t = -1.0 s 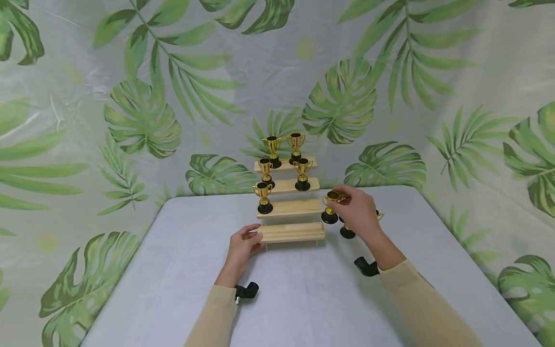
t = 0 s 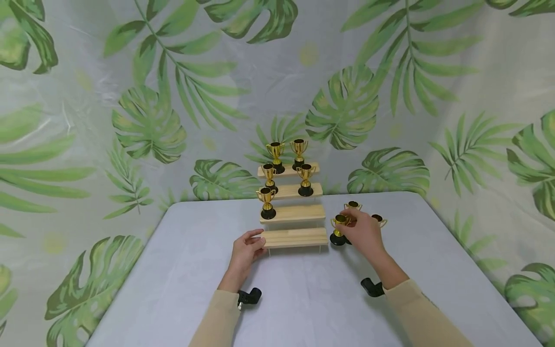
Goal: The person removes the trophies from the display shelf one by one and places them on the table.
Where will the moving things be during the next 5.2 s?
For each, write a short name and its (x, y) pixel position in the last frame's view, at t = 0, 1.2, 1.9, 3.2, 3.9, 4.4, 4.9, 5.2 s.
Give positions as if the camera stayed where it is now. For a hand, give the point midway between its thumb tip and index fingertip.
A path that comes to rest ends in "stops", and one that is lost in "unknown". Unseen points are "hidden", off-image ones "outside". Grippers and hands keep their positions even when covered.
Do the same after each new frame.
right hand: (340, 219) (340, 227) (342, 227) (333, 214) (312, 212) (297, 207) (286, 198) (280, 193)

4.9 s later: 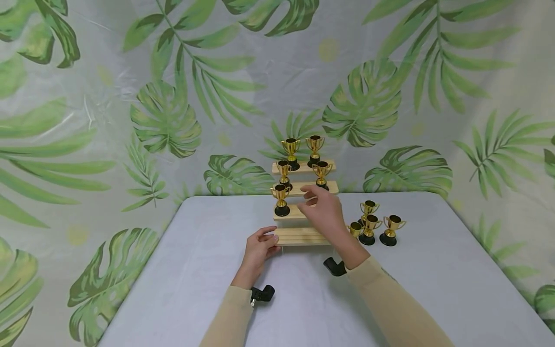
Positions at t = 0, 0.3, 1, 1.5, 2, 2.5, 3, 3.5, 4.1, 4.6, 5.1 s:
small gold trophy with black base: (281, 200) (281, 200) (281, 200) (281, 200) (280, 202) (284, 203) (292, 204) (302, 204) (320, 205) (339, 206) (361, 213)
right hand: (302, 196) (296, 191) (281, 185) (279, 188) (279, 191) (281, 193) (289, 193) (299, 192) (317, 193) (337, 195) (359, 201)

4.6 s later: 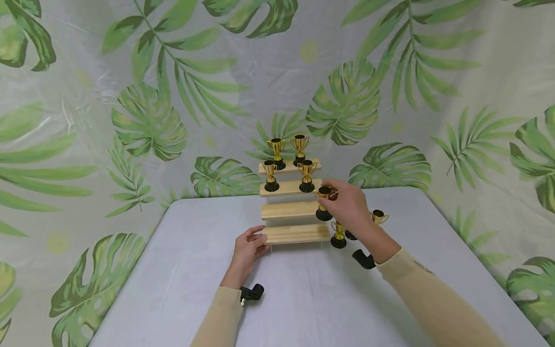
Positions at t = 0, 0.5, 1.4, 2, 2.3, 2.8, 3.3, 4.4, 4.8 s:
small gold trophy with black base: (324, 203) (345, 209) (367, 227) (367, 234) (365, 235) (364, 238) stops
right hand: (321, 193) (343, 198) (365, 215) (367, 223) (366, 225) (365, 228) (366, 228) (369, 223) (370, 214)

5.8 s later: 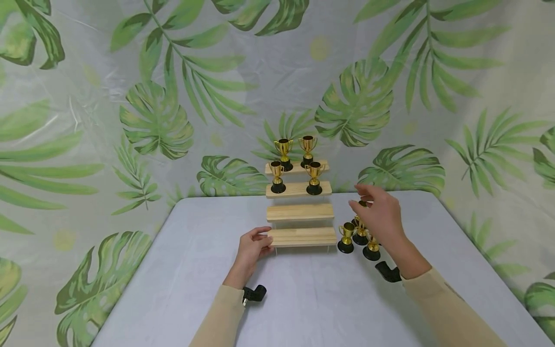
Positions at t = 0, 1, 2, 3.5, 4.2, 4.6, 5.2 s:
small gold trophy with black base: (314, 178) (314, 178) (313, 178) (316, 179) (327, 183) (338, 189) (357, 209)
right hand: (355, 194) (324, 163) (313, 164) (316, 167) (329, 170) (341, 179) (360, 199)

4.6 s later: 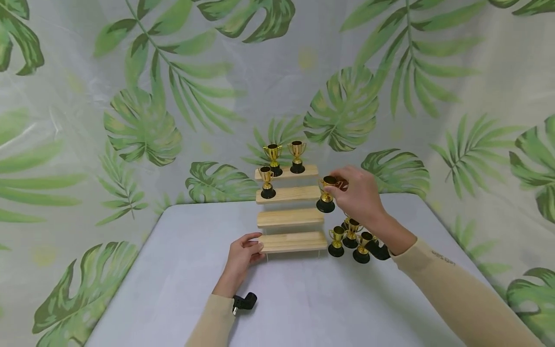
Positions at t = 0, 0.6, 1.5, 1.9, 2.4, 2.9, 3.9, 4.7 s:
small gold trophy with black base: (327, 194) (346, 213) (349, 243) (346, 252) (345, 257) stops
right hand: (329, 184) (349, 203) (351, 233) (349, 242) (348, 247) (347, 247) (351, 235) (329, 212)

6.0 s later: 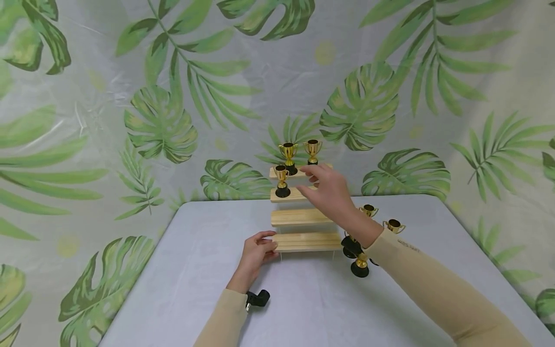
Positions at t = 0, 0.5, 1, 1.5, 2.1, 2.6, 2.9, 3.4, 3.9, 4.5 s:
small gold trophy with black base: (282, 181) (282, 181) (282, 181) (283, 181) (282, 181) (286, 182) (293, 181) (308, 184) (337, 187) (375, 194)
right hand: (301, 178) (290, 169) (284, 167) (281, 168) (280, 172) (284, 171) (290, 172) (305, 173) (334, 175) (374, 184)

